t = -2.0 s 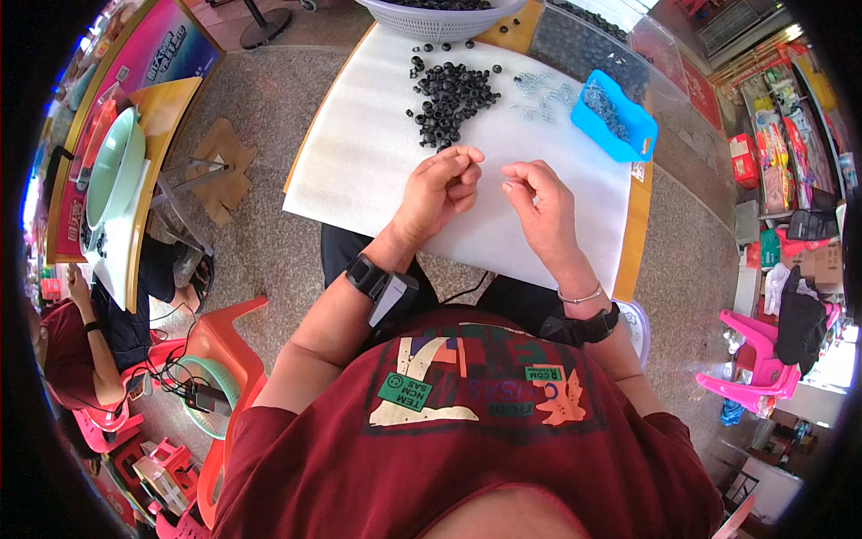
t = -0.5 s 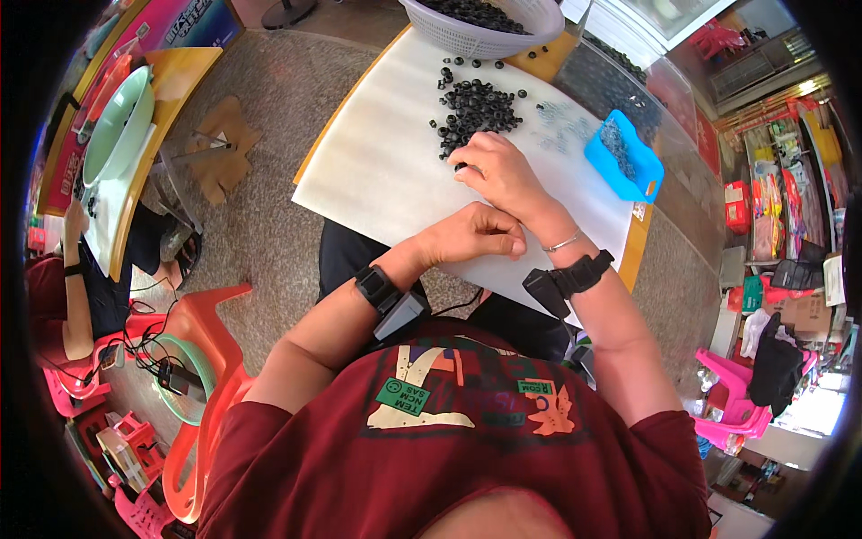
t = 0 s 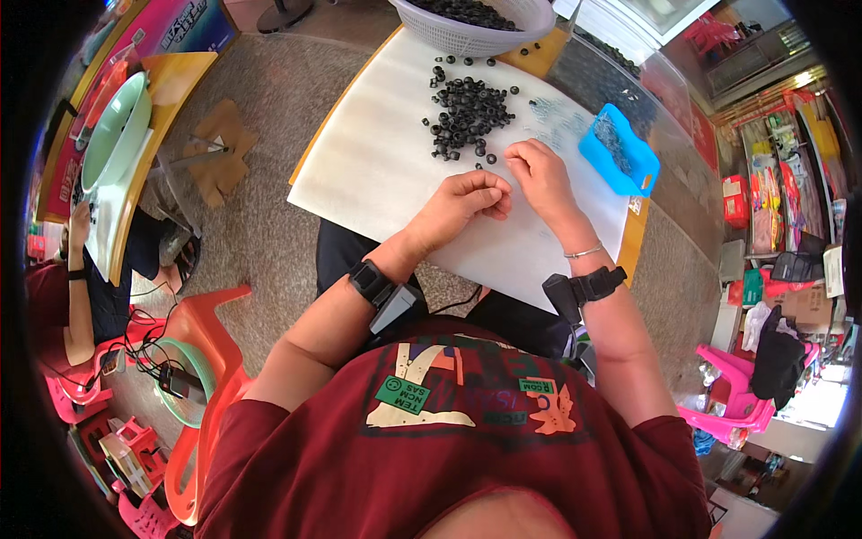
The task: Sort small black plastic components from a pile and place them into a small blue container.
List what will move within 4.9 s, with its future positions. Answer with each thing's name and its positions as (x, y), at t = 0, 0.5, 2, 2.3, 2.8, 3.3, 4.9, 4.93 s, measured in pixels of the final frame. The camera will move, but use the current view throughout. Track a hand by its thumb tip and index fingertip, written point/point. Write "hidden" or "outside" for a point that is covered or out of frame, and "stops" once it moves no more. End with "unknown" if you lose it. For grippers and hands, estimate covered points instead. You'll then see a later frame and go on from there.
small black plastic cap: (492, 159) (502, 144) (493, 187) (497, 187) (497, 187) (498, 189) (477, 168) (479, 168)
left hand: (496, 191)/(509, 194) (493, 189)/(506, 189) (486, 187)/(495, 177) (489, 187)/(500, 178) (488, 185)/(501, 179) (490, 186)/(503, 180) (467, 169)/(478, 160) (469, 170)/(480, 162)
right hand: (514, 161)/(513, 157) (501, 151)/(502, 140) (541, 237)/(542, 232) (539, 211)/(542, 204) (512, 187)/(511, 181) (511, 194)/(508, 187) (501, 171)/(499, 163) (502, 172)/(500, 165)

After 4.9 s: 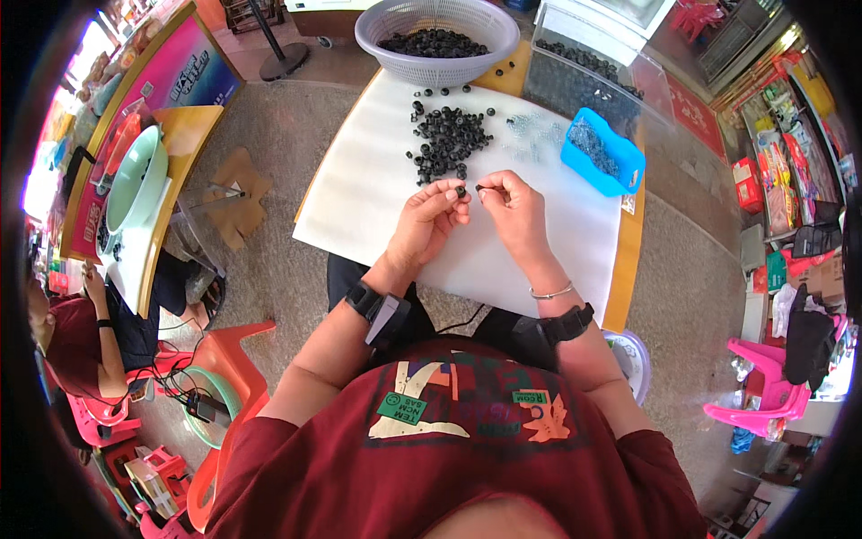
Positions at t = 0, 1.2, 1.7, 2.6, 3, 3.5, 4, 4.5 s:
small black plastic cap: (461, 191) (496, 218) (519, 222) (487, 209) (480, 201) (513, 204) hidden hidden
left hand: (451, 194)/(461, 185) (488, 218)/(496, 219) (512, 220)/(520, 220) (479, 207)/(493, 207) (475, 198)/(486, 198) (496, 208)/(509, 203) (482, 204)/(496, 199) (484, 204)/(497, 200)
right hand: (484, 192)/(481, 185) (508, 225)/(508, 214) (532, 229)/(532, 218) (517, 219)/(516, 210) (513, 226)/(511, 220) (518, 211)/(517, 197) (615, 97)/(618, 87) (582, 155)/(572, 132)

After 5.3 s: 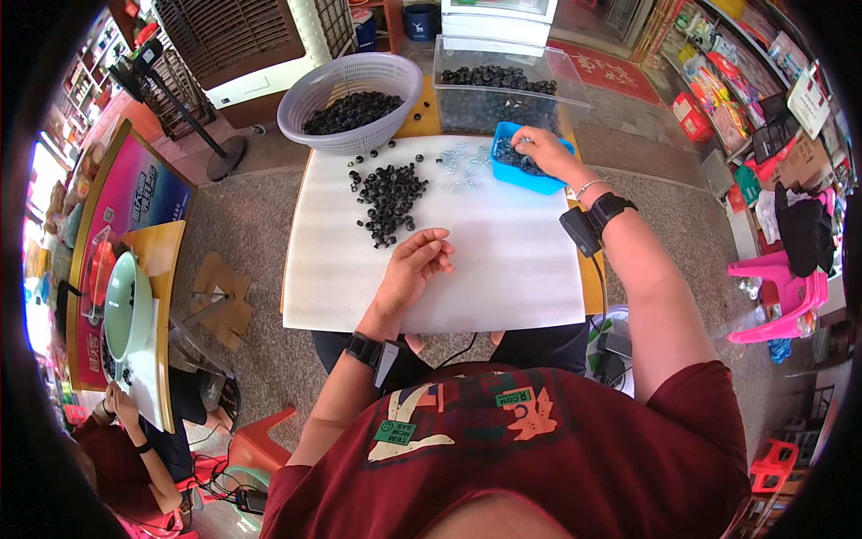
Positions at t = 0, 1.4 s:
handful of translucent blue plastic parts: (523, 143) (486, 209)
left hand: (436, 243)/(447, 235) (450, 254)/(457, 244)
right hand: (517, 146)/(515, 144) (499, 198)/(494, 185)

